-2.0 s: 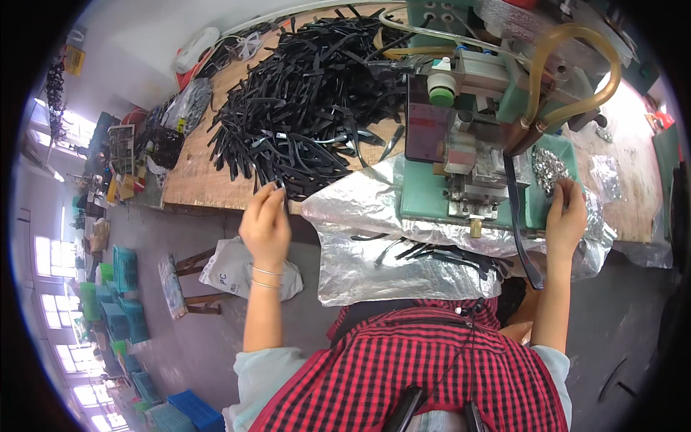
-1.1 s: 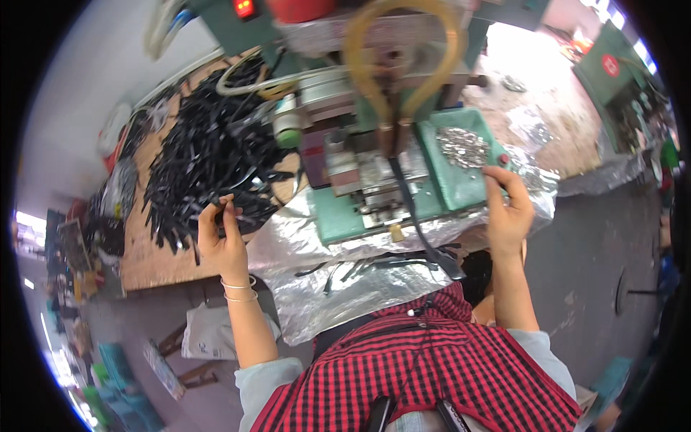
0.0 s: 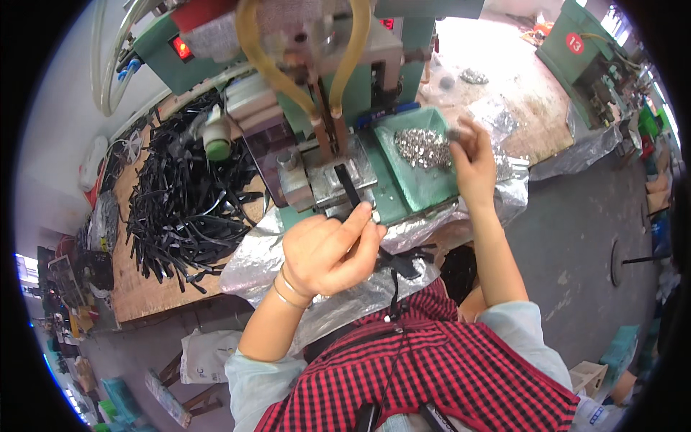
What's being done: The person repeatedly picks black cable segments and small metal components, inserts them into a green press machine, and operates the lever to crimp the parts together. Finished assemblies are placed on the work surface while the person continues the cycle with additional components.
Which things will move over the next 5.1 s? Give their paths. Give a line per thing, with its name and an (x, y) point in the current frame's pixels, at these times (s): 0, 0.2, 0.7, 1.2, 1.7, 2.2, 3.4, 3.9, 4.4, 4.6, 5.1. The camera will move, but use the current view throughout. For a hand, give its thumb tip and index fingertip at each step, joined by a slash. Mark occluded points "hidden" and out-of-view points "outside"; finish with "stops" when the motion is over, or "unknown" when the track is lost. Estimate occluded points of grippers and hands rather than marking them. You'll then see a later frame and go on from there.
black plastic eyeglass temple arm: hidden hidden hidden (207, 148) (220, 201) (237, 229) hidden (368, 222) (368, 222) (368, 222) hidden
black plastic eyeglass temple arm: hidden hidden hidden hidden hidden hidden hidden hidden hidden (239, 205) (366, 223)
left hand: (374, 226)/(370, 230) (373, 228)/(369, 230) (195, 238)/(194, 228) (201, 166)/(197, 161) (226, 194)/(222, 192) (218, 236)/(215, 233) (198, 216)/(196, 203) (210, 167)/(202, 164) (219, 184)/(221, 181) (223, 202)/(230, 203) (373, 233)/(371, 225)
right hand: (451, 147)/(455, 125) (441, 174)/(443, 167) (441, 167)/(447, 164) (445, 167)/(443, 160) (400, 167)/(396, 154) (342, 169)/(356, 118) (422, 167)/(421, 162) (412, 162)/(414, 154) (376, 166)/(376, 155) (353, 164)/(362, 134) (409, 145)/(417, 100)

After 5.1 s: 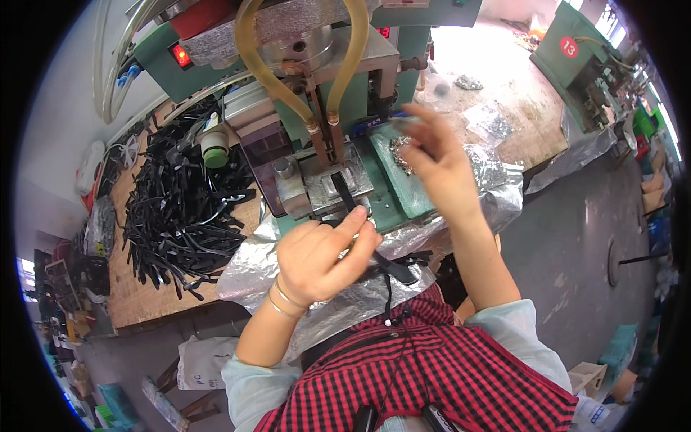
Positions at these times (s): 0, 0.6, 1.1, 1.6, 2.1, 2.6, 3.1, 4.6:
black plastic eyeglass temple arm: (364, 230) (365, 236) (366, 237) (366, 237) (366, 237) (347, 253) hidden hidden
black plastic eyeglass temple arm: hidden hidden hidden (189, 189) (235, 217) (306, 239) (184, 142) (186, 216)
left hand: (371, 240)/(369, 233) (368, 243)/(369, 232) (205, 195)/(203, 182) (194, 186)/(192, 181) (235, 206)/(239, 212) (345, 251)/(341, 244) (211, 149)/(212, 141) (182, 211)/(187, 199)
right hand: (406, 153)/(414, 109) (440, 178)/(443, 174) (428, 154)/(425, 151) (462, 190)/(462, 182) (351, 169)/(357, 144) (345, 188)/(357, 129) (431, 178)/(437, 176) (431, 156)/(433, 151)

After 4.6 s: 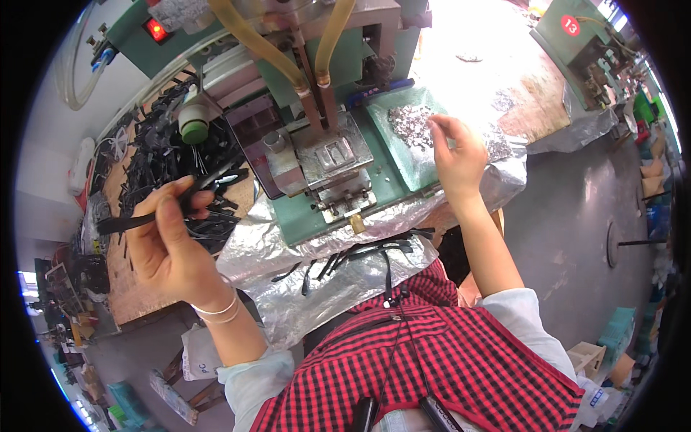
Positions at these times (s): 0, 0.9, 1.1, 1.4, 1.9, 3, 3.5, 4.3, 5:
black plastic eyeglass temple arm: (173, 205) (358, 206) (362, 207) (368, 203) (386, 193) (386, 193) hidden hidden hidden
black plastic eyeglass temple arm: hidden hidden hidden hidden hidden (195, 188) (234, 194) (368, 213) (358, 212)
left hand: (164, 200)/(170, 187) (363, 217)/(365, 212) (373, 215)/(373, 208) (345, 218)/(351, 209) (315, 281)/(315, 276) (203, 203)/(202, 208) (272, 237)/(266, 224) (367, 249)/(365, 239) (193, 163)/(190, 152)
right hand: (431, 127)/(433, 121) (400, 124)/(403, 86) (457, 120)/(463, 104) (428, 147)/(432, 144) (432, 137)/(428, 129) (354, 138)/(352, 119) (346, 174)/(351, 105) (422, 162)/(429, 159) (436, 146)/(432, 138)

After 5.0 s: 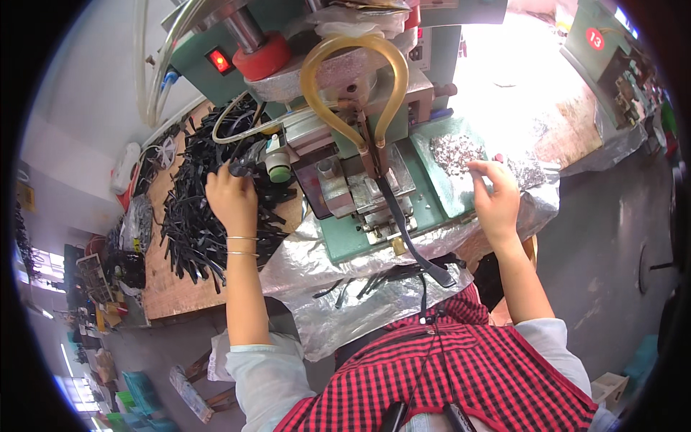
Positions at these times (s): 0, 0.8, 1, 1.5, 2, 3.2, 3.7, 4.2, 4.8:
black plastic eyeglass temple arm: (240, 170) (280, 212) (267, 205) (402, 231) (406, 233) (405, 239) (401, 235) hidden hidden
black plastic eyeglass temple arm: hidden hidden hidden hidden hidden (258, 207) (271, 206) (404, 231) (408, 235)
left hand: (245, 177)/(242, 166) (272, 205)/(274, 205) (265, 207)/(268, 207) (417, 241)/(414, 238) (406, 247)/(414, 237) (246, 204)/(248, 204) (266, 205)/(271, 209) (414, 231)/(410, 228) (395, 256)/(395, 245)
right hand: (475, 174)/(472, 166) (395, 169)/(397, 147) (386, 171)/(396, 133) (462, 146)/(467, 113) (462, 173)/(466, 171) (482, 190)/(480, 179) (389, 171)/(397, 144) (439, 152)/(441, 112) (466, 173)/(474, 172)

